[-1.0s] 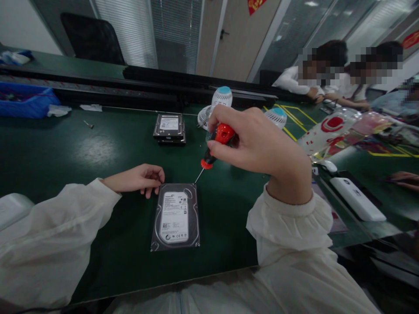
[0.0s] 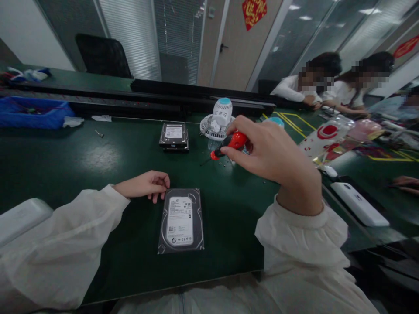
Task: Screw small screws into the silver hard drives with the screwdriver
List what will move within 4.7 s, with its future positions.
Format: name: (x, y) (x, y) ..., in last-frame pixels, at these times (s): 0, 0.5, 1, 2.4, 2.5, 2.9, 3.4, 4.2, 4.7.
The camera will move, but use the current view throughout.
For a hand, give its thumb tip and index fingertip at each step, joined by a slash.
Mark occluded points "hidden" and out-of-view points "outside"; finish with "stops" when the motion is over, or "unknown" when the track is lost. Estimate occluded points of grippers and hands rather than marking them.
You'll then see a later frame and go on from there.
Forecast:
red and black screwdriver: (221, 150) (225, 191) (210, 200) stops
right hand: (224, 150)/(230, 136) (229, 200)/(234, 192) (229, 174)/(234, 164) (216, 167)/(218, 161) unknown

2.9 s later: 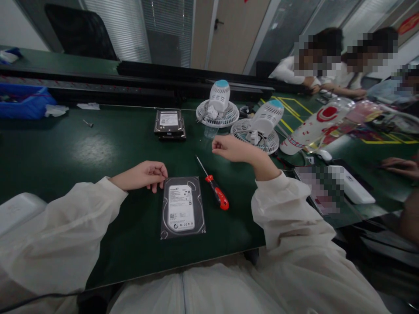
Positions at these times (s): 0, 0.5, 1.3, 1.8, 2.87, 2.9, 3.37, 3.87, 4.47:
red and black screwdriver: (214, 186) (214, 186) (214, 186) (214, 186) (216, 187) (216, 186) (260, 148) (237, 124) (219, 143)
small dark screw: hidden (192, 189) (195, 192) (195, 193) (199, 195) stops
left hand: (168, 180)/(165, 180) (168, 181)/(165, 180) (167, 181)/(165, 180) (167, 180)/(165, 180) (184, 197)/(183, 199) (188, 206)/(188, 208) (195, 236)/(199, 212) (191, 223)/(195, 202) (199, 224)/(202, 198)
right hand: (208, 155)/(209, 149) (195, 200)/(197, 198) (201, 199)/(202, 199) (200, 200)/(201, 199) (215, 197)/(224, 188) (216, 196)/(225, 188) (259, 144)/(280, 121) (251, 106)/(255, 78) (208, 133)/(223, 102)

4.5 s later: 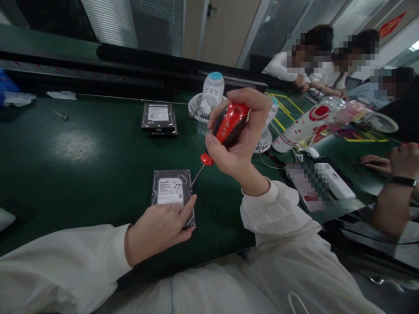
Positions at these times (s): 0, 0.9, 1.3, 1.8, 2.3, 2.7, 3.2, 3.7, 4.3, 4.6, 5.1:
red and black screwdriver: (214, 145) (201, 154) (191, 157) (198, 160) (205, 156) (206, 156) (207, 157) (200, 157) (203, 163) stops
right hand: (202, 131)/(219, 95) (195, 148)/(205, 118) (198, 150)/(186, 115) (207, 152)/(196, 133) (203, 150)/(213, 131) (212, 146)/(207, 122) (215, 149)/(206, 124) (212, 157)/(208, 133) (207, 154)/(207, 134) (206, 150)/(198, 121) (215, 154)/(203, 136)

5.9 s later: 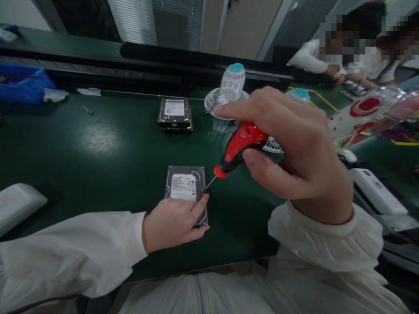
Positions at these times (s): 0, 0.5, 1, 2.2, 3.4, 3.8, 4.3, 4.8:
right hand: (245, 150)/(218, 122) (242, 148)/(222, 129) (235, 153)/(231, 128) (236, 159)/(237, 143) (229, 159)/(225, 136) (231, 156)/(223, 134) (237, 157)/(231, 135) (236, 158)/(232, 139)

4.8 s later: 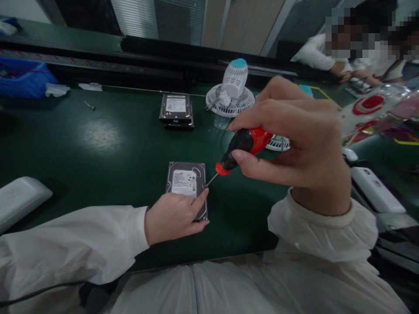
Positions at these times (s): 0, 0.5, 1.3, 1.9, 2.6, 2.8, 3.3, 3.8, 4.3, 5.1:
red and black screwdriver: (230, 160) (250, 156) (254, 158) (251, 157) stops
small dark screw: (206, 186) (214, 183) hidden hidden (205, 186) (205, 185) hidden hidden hidden hidden
left hand: (206, 220)/(207, 190) (209, 208)/(206, 191) (216, 179)/(211, 183) (201, 188)/(197, 190) (203, 183)/(200, 187) stops
right hand: (236, 154)/(232, 135) (253, 145)/(255, 131) (256, 152)/(261, 135) (252, 147)/(256, 134) (253, 144)/(255, 133) (254, 143)/(256, 132) (253, 145)/(255, 134) (254, 146)/(257, 134) (255, 147)/(258, 135) (255, 147)/(261, 136)

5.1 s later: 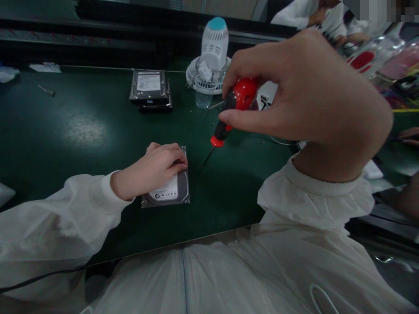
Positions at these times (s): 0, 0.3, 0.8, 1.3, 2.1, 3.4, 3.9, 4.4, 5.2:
red and black screwdriver: (223, 130) (222, 130) (221, 129) (217, 129) (217, 122) (201, 130) (200, 130) (201, 130) (201, 126)
right hand: (225, 114)/(234, 102) (224, 114)/(231, 101) (224, 110)/(224, 95) (218, 122)/(216, 99) (220, 111)/(219, 83) (207, 119)/(202, 95) (205, 122)/(201, 97) (198, 112)/(203, 86) (187, 121)/(208, 89)

